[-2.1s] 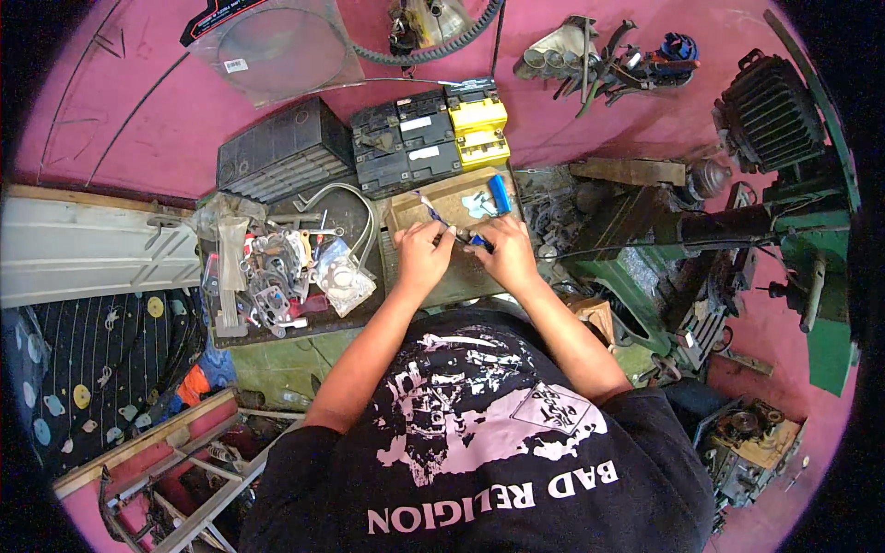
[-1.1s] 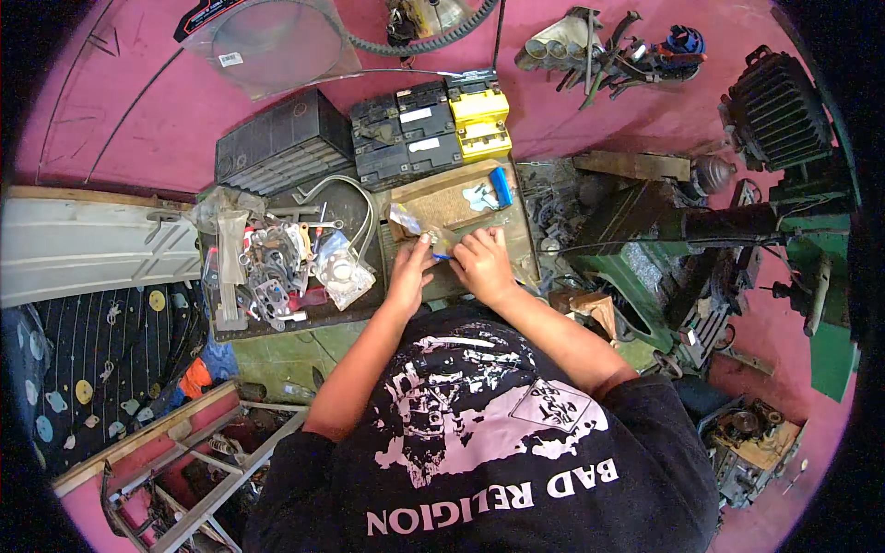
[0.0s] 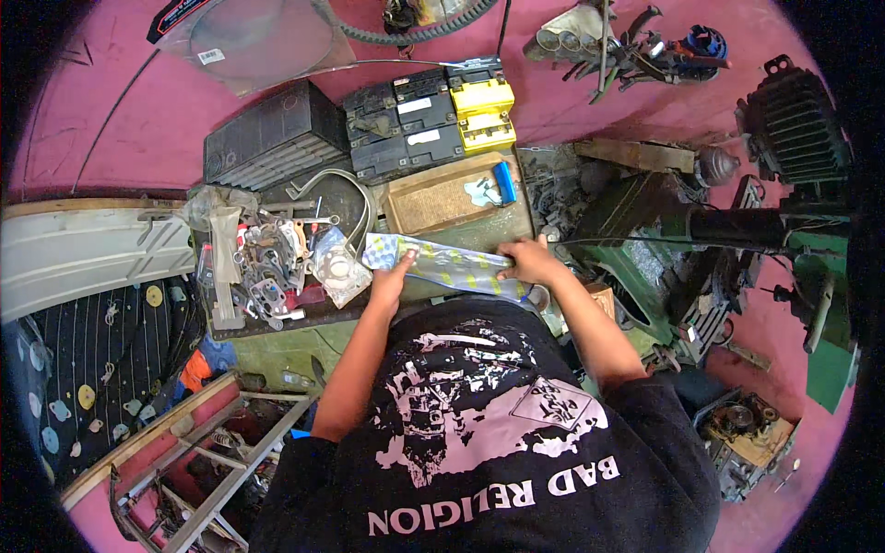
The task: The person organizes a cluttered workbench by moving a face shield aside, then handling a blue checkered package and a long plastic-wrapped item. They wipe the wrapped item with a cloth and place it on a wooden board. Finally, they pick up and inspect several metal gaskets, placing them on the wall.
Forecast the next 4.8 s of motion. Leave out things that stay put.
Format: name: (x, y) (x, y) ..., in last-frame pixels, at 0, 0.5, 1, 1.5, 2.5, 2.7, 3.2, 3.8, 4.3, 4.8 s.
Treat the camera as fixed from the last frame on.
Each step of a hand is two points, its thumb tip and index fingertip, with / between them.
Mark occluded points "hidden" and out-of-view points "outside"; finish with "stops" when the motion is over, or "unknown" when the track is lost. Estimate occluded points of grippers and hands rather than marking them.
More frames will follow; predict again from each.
long blue checkered plastic package: (449, 267) (448, 249) (447, 204) (442, 204) (447, 200) stops
left hand: (412, 252)/(405, 248) (396, 239)/(394, 235) (395, 200)/(390, 202) (389, 203)/(385, 204) (391, 201)/(386, 199) (391, 203)/(387, 205) (393, 207)/(390, 209) (396, 208)/(394, 209) (393, 201)/(391, 199) (392, 203)/(390, 202)
right hand: (502, 280)/(502, 259) (515, 232)/(511, 234) (501, 168)/(510, 174) (502, 167)/(517, 167) (508, 160)/(508, 154) (507, 158)/(512, 156) (512, 167)/(511, 168) (517, 172)/(512, 169) (512, 161)/(510, 159) (514, 161)/(511, 166)

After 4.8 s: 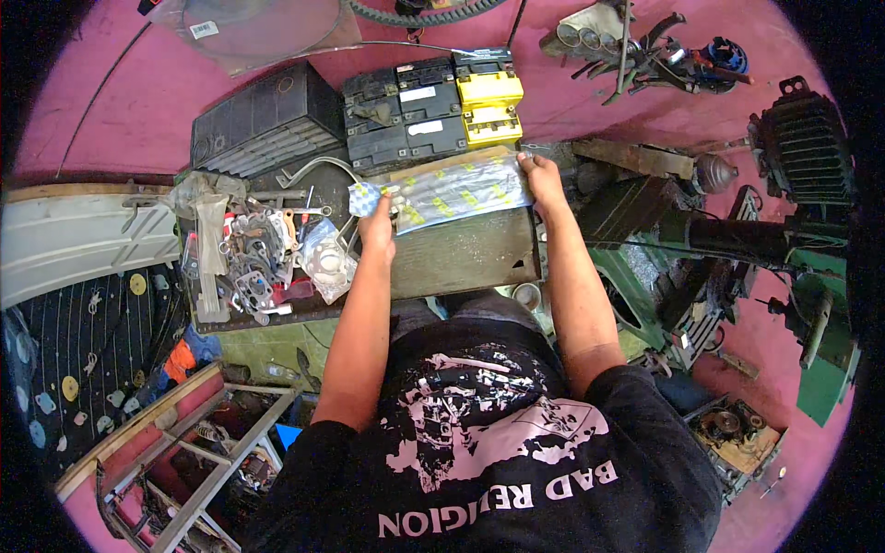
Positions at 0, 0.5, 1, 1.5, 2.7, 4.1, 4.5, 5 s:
left hand: (386, 194)/(385, 194) (389, 197)/(386, 195) (393, 201)/(388, 204) (388, 196)/(387, 207) (386, 206)/(390, 209) (379, 201)/(379, 203) (378, 212)/(382, 212) (377, 203)/(383, 201)
right hand: (517, 157)/(513, 162) (516, 158)/(514, 161) (519, 159)/(518, 161) (519, 164)/(514, 165) (518, 182)/(520, 190) (524, 168)/(528, 169) stops

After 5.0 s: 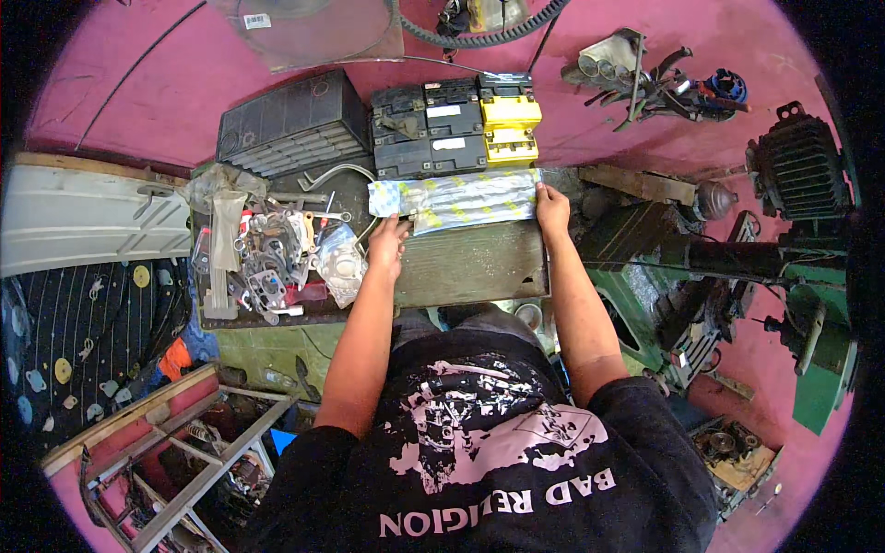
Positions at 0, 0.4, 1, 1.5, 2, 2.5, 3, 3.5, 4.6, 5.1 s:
stack of metal gaskets: (271, 259) (271, 259) (271, 259) (271, 269) (265, 261) (258, 275) (254, 284) (372, 274) (341, 274) (330, 280)
left hand: (394, 214)/(399, 214) (377, 267)/(381, 261) (254, 304)/(254, 300) (278, 296)/(263, 278) (276, 269)/(258, 247) (279, 296)/(261, 266) (278, 285)/(268, 270) (323, 283)/(319, 265) (285, 322)/(279, 305) (276, 314)/(270, 299)
right hand: (539, 183)/(538, 186) (532, 242)/(542, 229) (359, 272)/(359, 257) (315, 281)/(332, 248) (287, 249)/(325, 206) (296, 288)/(297, 246) (300, 280)/(298, 266) (399, 282)/(422, 258) (354, 286)/(344, 259) (332, 294)/(321, 272)

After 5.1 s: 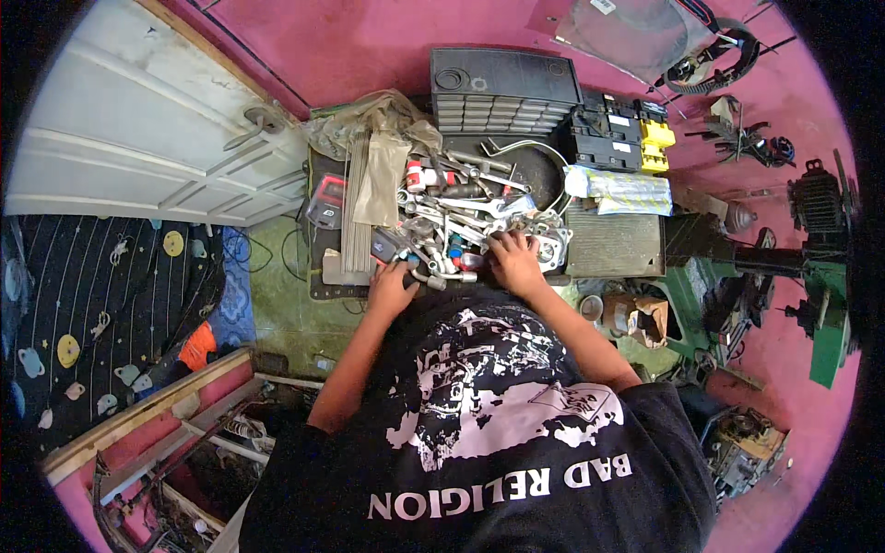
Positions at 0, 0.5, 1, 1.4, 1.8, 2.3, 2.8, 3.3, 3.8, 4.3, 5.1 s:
thin metal gasket with sloped side: hidden hidden hidden hidden hidden hidden hidden hidden (546, 228) (554, 194) outside
left hand: (417, 284)/(409, 267) (372, 261)/(343, 251) (370, 251)/(349, 247) (365, 250)/(348, 244) (348, 256)/(331, 239) (407, 264)/(417, 225) (510, 257)/(519, 238) (524, 248)/(525, 238) (527, 244)/(519, 242) (529, 205)/(526, 200) outside
right hand: (496, 263)/(489, 240) (491, 266)/(485, 248) (490, 261)/(485, 247) (491, 262)/(485, 249) (490, 263)/(483, 249) (513, 262)/(513, 245) (545, 259)/(565, 254) (551, 254)/(562, 250) (562, 230)/(569, 224) (554, 212)/(552, 200) outside

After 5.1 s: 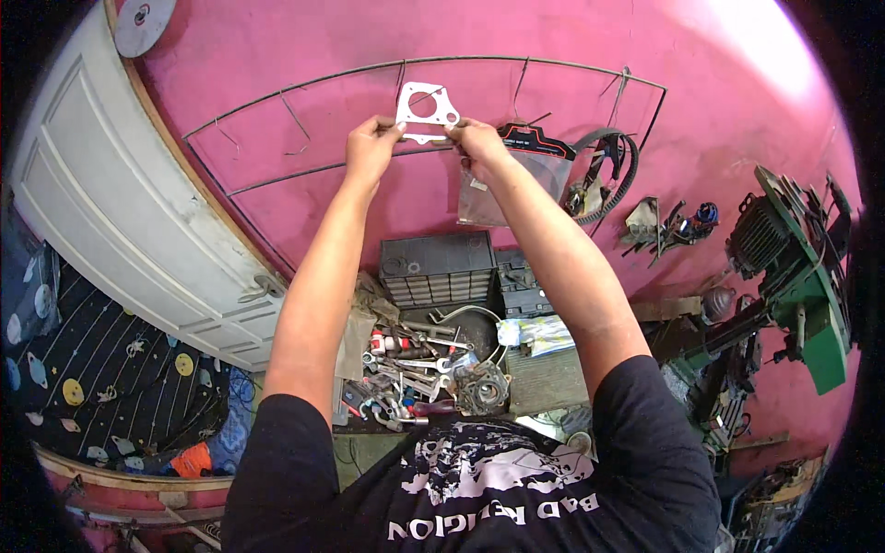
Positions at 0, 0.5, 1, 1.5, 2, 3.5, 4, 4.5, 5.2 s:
thin metal gasket with sloped side: (426, 112) (412, 131) (412, 131) (412, 131) hidden hidden hidden hidden hidden
gray metal gasket with round bore: hidden hidden hidden (484, 380) (483, 375) (429, 110) (412, 129) stops
left hand: (403, 124)/(403, 123) (390, 204)/(391, 206) (471, 404)/(470, 379) (472, 392)/(465, 387) (473, 382)/(470, 377) (401, 130)/(400, 132) (397, 232)/(395, 234) (472, 403)/(464, 385) (466, 388)/(460, 386)
right hand: (445, 126)/(443, 127) (448, 207)/(445, 201) (489, 394)/(489, 373) (490, 387)/(490, 382) (487, 366)/(488, 361) (447, 134)/(446, 132) (446, 239)/(449, 228) (498, 389)/(509, 372) (506, 382)/(510, 371)

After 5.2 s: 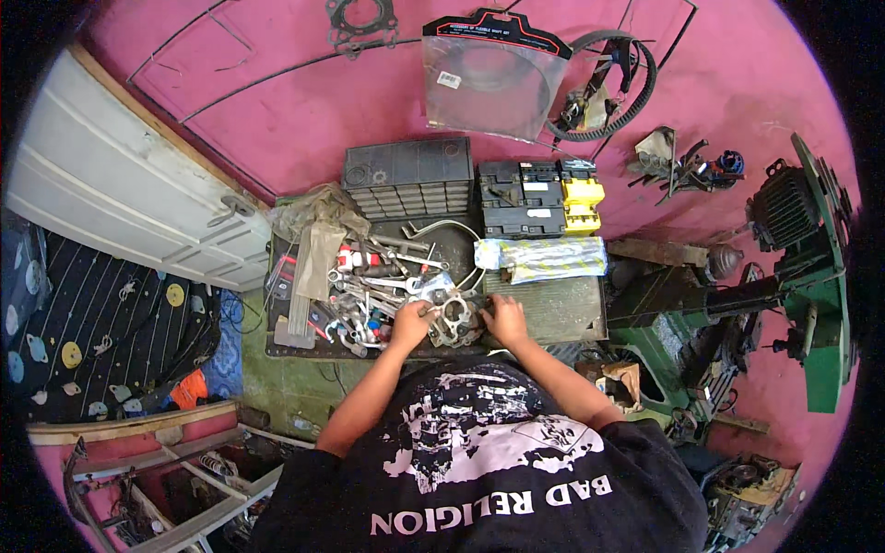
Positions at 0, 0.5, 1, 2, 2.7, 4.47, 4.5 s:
shiny metal gasket with corner holes: (452, 314) (442, 290) (431, 289) outside (370, 19) stops
flat gray metal gasket: hidden hidden hidden hidden (440, 290) (425, 253) (418, 249)
left hand: (438, 313)/(432, 310) (427, 294)/(424, 297) (412, 291)/(410, 293) (340, 21)/(341, 28) (430, 297)/(425, 278) (400, 270)/(398, 266) (396, 264)/(394, 260)
right hand: (483, 309)/(489, 298) (457, 310)/(459, 277) (445, 311)/(444, 288) outside (453, 305)/(465, 285) (443, 288)/(453, 265) (439, 283)/(447, 264)

